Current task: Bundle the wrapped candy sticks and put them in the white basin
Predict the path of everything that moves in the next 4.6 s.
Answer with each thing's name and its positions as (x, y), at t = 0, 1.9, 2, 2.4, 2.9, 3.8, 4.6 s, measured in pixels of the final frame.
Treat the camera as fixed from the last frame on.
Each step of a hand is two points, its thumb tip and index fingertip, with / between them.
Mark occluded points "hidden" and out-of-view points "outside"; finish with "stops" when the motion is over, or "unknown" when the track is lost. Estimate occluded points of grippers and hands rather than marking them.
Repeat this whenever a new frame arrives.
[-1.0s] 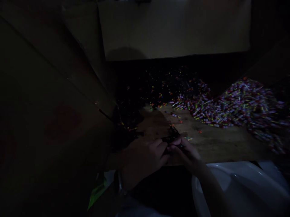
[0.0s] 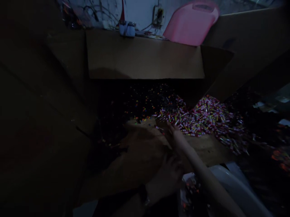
handful of pink shiny pieces: hidden hidden hidden hidden (190, 127) (181, 135) (160, 147)
handful of dark sticks: hidden hidden hidden hidden (120, 143) (123, 143) (140, 146)
left hand: (179, 174)/(178, 163) (176, 140)/(172, 130) (181, 148)/(177, 137) unknown
right hand: (167, 131)/(165, 127) (189, 138)/(186, 132) (189, 137)/(187, 132) (188, 133)/(190, 132) (184, 128)/(188, 128) (175, 136)/(181, 129) (153, 150)/(154, 145)

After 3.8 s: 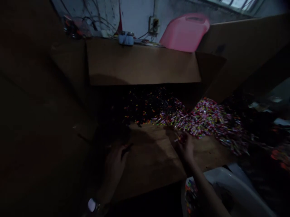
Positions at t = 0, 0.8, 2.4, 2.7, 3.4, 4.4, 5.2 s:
handful of pink shiny pieces: (182, 139) (162, 151) (175, 159) (180, 155) (186, 162) (159, 147) (163, 141)
handful of dark sticks: (124, 149) (141, 152) (162, 166) stops
bunch of dark sticks with colored tips: hidden hidden hidden (150, 110) (145, 132) (135, 144) (138, 144)
left hand: (127, 152)/(127, 148) (142, 153)/(145, 146) (166, 169)/(168, 152) (159, 113)/(157, 102) (139, 146)/(146, 132) (136, 134)/(133, 132) (145, 146)/(144, 141)
right hand: (177, 140)/(181, 132) (155, 155)/(156, 150) (172, 162)/(169, 162) (176, 160)/(175, 159) (181, 165)/(179, 159) (153, 150)/(154, 145) (154, 145)/(155, 141)

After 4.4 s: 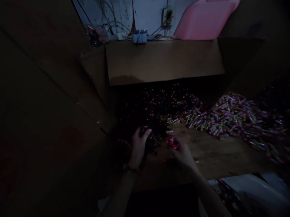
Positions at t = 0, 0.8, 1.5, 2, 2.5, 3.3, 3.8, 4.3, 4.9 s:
handful of pink shiny pieces: (174, 143) (178, 137) (190, 148) (189, 156) (209, 154) (199, 152) (198, 158) (197, 161) (196, 162)
bunch of dark sticks with colored tips: (150, 139) (152, 138) (163, 150) (172, 161) (163, 146) (175, 152) (176, 155) (173, 156) (173, 161)
left hand: (150, 130)/(147, 127) (159, 142)/(158, 136) (170, 155)/(170, 147) (174, 164)/(180, 159) (162, 138)/(167, 139) (176, 151)/(182, 142) (178, 155)/(184, 151) (175, 156)/(178, 151) (181, 165)/(184, 165)
right hand: (167, 145)/(168, 141) (169, 140)/(170, 137) (181, 154)/(182, 150) (185, 161)/(182, 163) (202, 155)/(202, 155) (189, 154)/(185, 149) (189, 157)/(185, 154) (188, 160)/(184, 159) (192, 173)/(182, 165)

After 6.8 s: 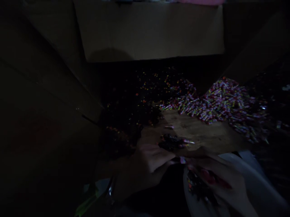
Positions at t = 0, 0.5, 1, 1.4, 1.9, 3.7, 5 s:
handful of pink shiny pieces: (211, 177) (207, 150) (211, 164) (217, 178) (203, 162) hidden (188, 151)
bunch of dark sticks with colored tips: (170, 162) (158, 148) (161, 153) (161, 154) (191, 207) (177, 185) (160, 151)
left hand: (175, 164)/(181, 158) (164, 151)/(166, 145) (171, 157)/(174, 153) (173, 163)/(174, 159) outside (173, 188)/(182, 185) (166, 159)/(162, 145)
right hand: (194, 172)/(186, 164) (191, 150)/(190, 148) (188, 160)/(186, 157) (193, 171)/(187, 165) (185, 158)/(182, 155) unknown

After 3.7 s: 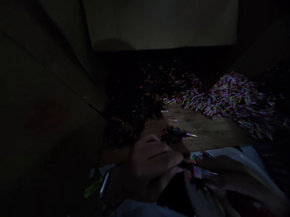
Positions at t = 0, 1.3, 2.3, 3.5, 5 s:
handful of pink shiny pieces: hidden (190, 142) (178, 145) (182, 143) (177, 130)
bunch of dark sticks with colored tips: (182, 165) (162, 141) (146, 123) (151, 128) (161, 131)
left hand: (178, 167)/(187, 165) (169, 148)/(165, 136) (155, 126)/(152, 124) (159, 132)/(155, 127) (163, 133)/(164, 132)

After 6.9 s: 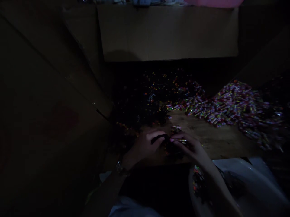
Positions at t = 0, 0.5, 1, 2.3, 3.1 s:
handful of pink shiny pieces: (178, 140) (176, 147) hidden hidden hidden
bunch of dark sticks with colored tips: (159, 139) (161, 148) (137, 144) (148, 130) (151, 129)
left hand: (164, 138)/(168, 135) (167, 149)/(172, 146) (135, 146)/(141, 143) (153, 129)/(148, 125) (157, 130)/(152, 128)
right hand: (175, 142)/(171, 140) (173, 148)/(171, 147) (176, 126)/(175, 126) (175, 142)/(174, 135) (179, 146)/(174, 140)

